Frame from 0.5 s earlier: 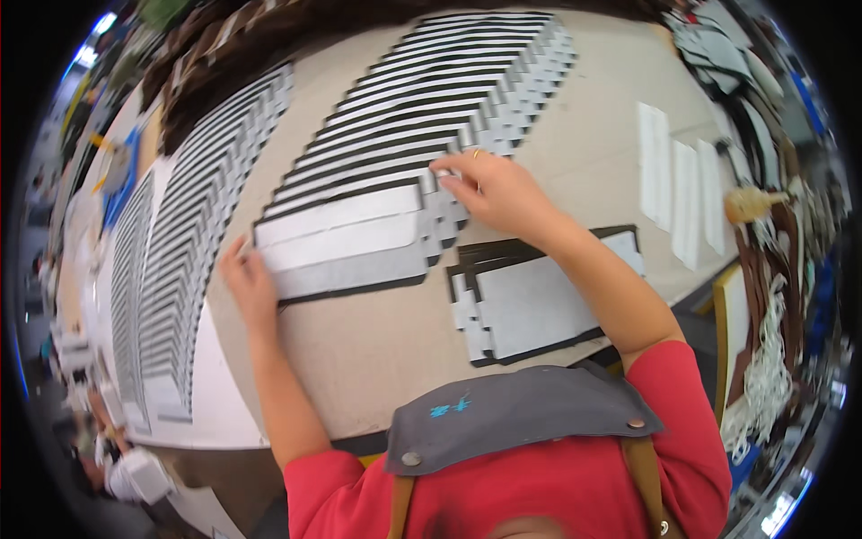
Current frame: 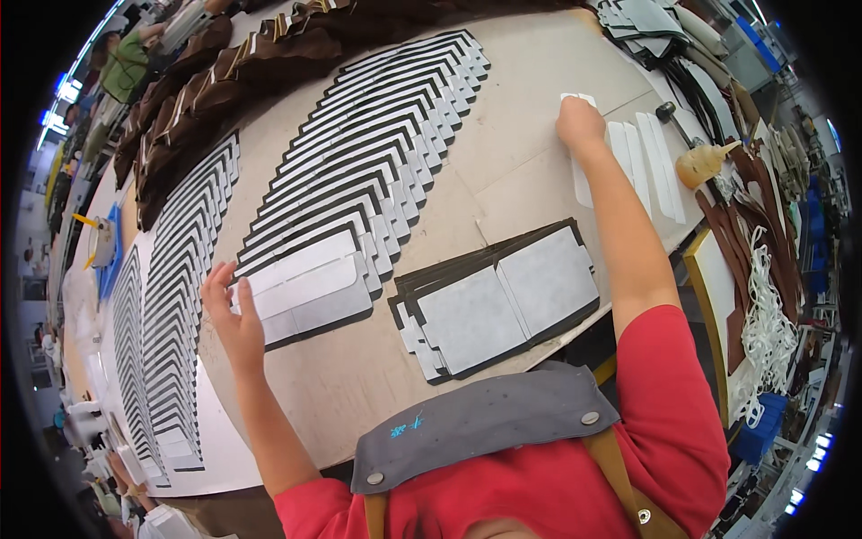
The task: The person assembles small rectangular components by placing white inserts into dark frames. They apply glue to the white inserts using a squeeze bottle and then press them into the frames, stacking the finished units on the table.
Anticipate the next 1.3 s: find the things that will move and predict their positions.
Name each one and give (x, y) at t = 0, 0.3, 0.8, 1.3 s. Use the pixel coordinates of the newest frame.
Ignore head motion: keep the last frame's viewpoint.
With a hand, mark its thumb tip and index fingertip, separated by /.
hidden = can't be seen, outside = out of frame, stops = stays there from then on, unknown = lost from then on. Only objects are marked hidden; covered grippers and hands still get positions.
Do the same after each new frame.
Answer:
long white insert strip: (580, 152) (585, 150) (498, 141) (485, 175)
left hand: (241, 281)/(233, 265) (282, 274)/(276, 256) (448, 246)/(447, 224) (422, 270)/(406, 243)
right hand: (569, 116)/(567, 116) (568, 106)/(566, 109) (589, 119)/(578, 116) (562, 170)/(554, 168)

